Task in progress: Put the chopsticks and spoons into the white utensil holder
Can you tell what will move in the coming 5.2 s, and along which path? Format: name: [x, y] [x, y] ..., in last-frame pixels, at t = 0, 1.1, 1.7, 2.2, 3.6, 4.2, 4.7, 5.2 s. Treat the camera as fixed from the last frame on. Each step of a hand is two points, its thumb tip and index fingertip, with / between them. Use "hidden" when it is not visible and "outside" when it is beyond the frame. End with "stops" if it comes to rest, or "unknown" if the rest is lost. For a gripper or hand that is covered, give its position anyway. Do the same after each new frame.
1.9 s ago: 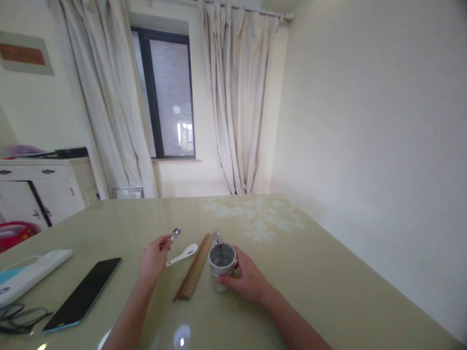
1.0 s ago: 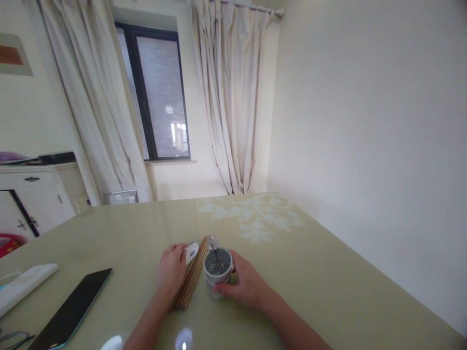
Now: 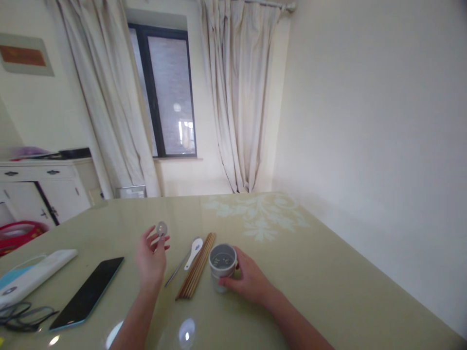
white utensil holder: [223, 267] [235, 251] [234, 251] [234, 253] [235, 261] [237, 267] stops
large metal spoon: [159, 235] [171, 260] stops
wooden chopstick: hidden hidden hidden [214, 239] [253, 236] [245, 237] [239, 234] [239, 234]
left hand: [165, 235]/[157, 227] [204, 258]/[207, 261] [207, 262]/[205, 268] [210, 249]/[208, 256] [235, 267]/[225, 240] [206, 265]/[216, 254] [202, 263]/[202, 266] [223, 263]/[225, 260]
right hand: [218, 284]/[221, 252] [228, 258]/[235, 240] [228, 259]/[235, 240] [226, 262]/[234, 240] [253, 236]/[251, 242] [246, 238]/[244, 246] [247, 239]/[244, 246] [242, 251]/[236, 249]

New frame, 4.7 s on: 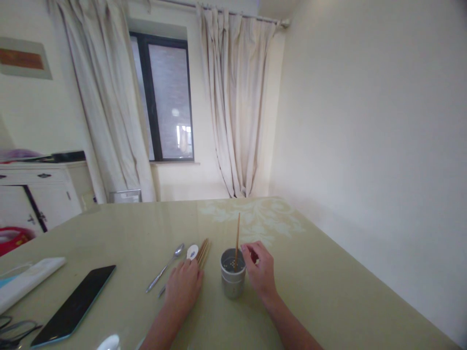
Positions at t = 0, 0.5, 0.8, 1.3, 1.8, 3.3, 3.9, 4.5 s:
wooden chopstick: hidden [240, 252] [257, 245] [258, 244] [237, 240] stops
wooden chopstick: hidden hidden hidden hidden hidden [253, 240] [243, 243] [245, 239]
wooden chopstick: hidden hidden hidden hidden hidden hidden [208, 262] [237, 257]
left hand: [197, 270]/[197, 273] [219, 270]/[221, 268] [209, 258]/[214, 258] [193, 264]/[195, 268] [197, 268]/[196, 273] [192, 267]/[193, 271] [200, 268]/[200, 274] [223, 274]/[224, 275]
right hand: [243, 245]/[240, 252] [238, 257]/[232, 255] [265, 239]/[255, 246] [264, 237]/[252, 235] [245, 242]/[241, 235] [256, 237]/[249, 236] [243, 242]/[238, 243] [243, 255]/[234, 258]

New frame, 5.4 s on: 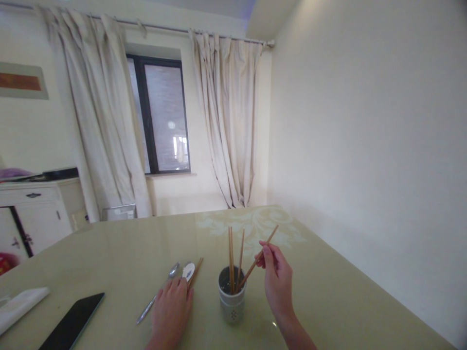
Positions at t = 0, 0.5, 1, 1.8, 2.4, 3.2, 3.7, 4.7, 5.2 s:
wooden chopstick: [258, 258] [245, 257] hidden hidden hidden hidden hidden hidden hidden
wooden chopstick: hidden [206, 278] [204, 260] [235, 271] [245, 254] hidden hidden hidden hidden
wooden chopstick: hidden [175, 317] [175, 317] [175, 317] [175, 317] [175, 317] [195, 286] [216, 285] hidden
left hand: [186, 289]/[187, 291] [200, 284]/[198, 295] [203, 271]/[204, 263] [218, 292]/[225, 272] [228, 295]/[233, 278] [197, 274]/[200, 276] [189, 289]/[190, 296] [214, 286]/[217, 275] [191, 274]/[188, 270]
right hand: [265, 246]/[259, 245] [247, 254]/[243, 250] [235, 266]/[235, 259] [232, 274]/[228, 273] [243, 254]/[242, 254] [232, 266]/[229, 268] [229, 269]/[230, 273] [230, 267]/[235, 281] [229, 269]/[235, 283]

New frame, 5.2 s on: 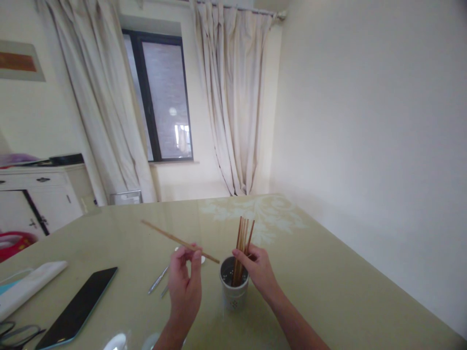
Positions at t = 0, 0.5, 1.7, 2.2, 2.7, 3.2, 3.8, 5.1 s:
slim metal spoon: [166, 290] [166, 290] [166, 290] [166, 290] [166, 290] [166, 290] [166, 290] [249, 254]
large metal spoon: [161, 276] [161, 276] [161, 276] [161, 276] [161, 276] [161, 276] [161, 276] [178, 254]
white ceramic spoon: [199, 259] [199, 259] [199, 259] [197, 249] [227, 255] [246, 239] [235, 275] [235, 275]
wooden chopstick: [181, 242] [201, 241] hidden hidden hidden hidden hidden hidden
left hand: [197, 252]/[194, 249] [212, 252]/[212, 253] [197, 255]/[203, 249] [197, 253]/[201, 254] [221, 291]/[233, 283] [189, 255]/[194, 248] [181, 262]/[182, 267] [173, 261]/[171, 256]
right hand: [233, 249]/[238, 262] [231, 251]/[234, 263] [229, 254]/[228, 254] [253, 239]/[247, 232] [233, 289]/[227, 266] [259, 243]/[258, 237] [239, 255]/[234, 249] [257, 238]/[256, 235]

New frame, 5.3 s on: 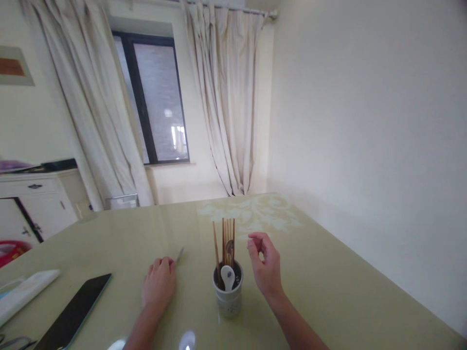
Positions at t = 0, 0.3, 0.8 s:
large metal spoon: [176, 260] [179, 248] [198, 259]
left hand: [170, 261]/[172, 265] [178, 247]/[177, 246] [199, 256]/[195, 257]
right hand: [250, 239]/[248, 240] [245, 240]/[241, 245] [240, 242]/[237, 249]

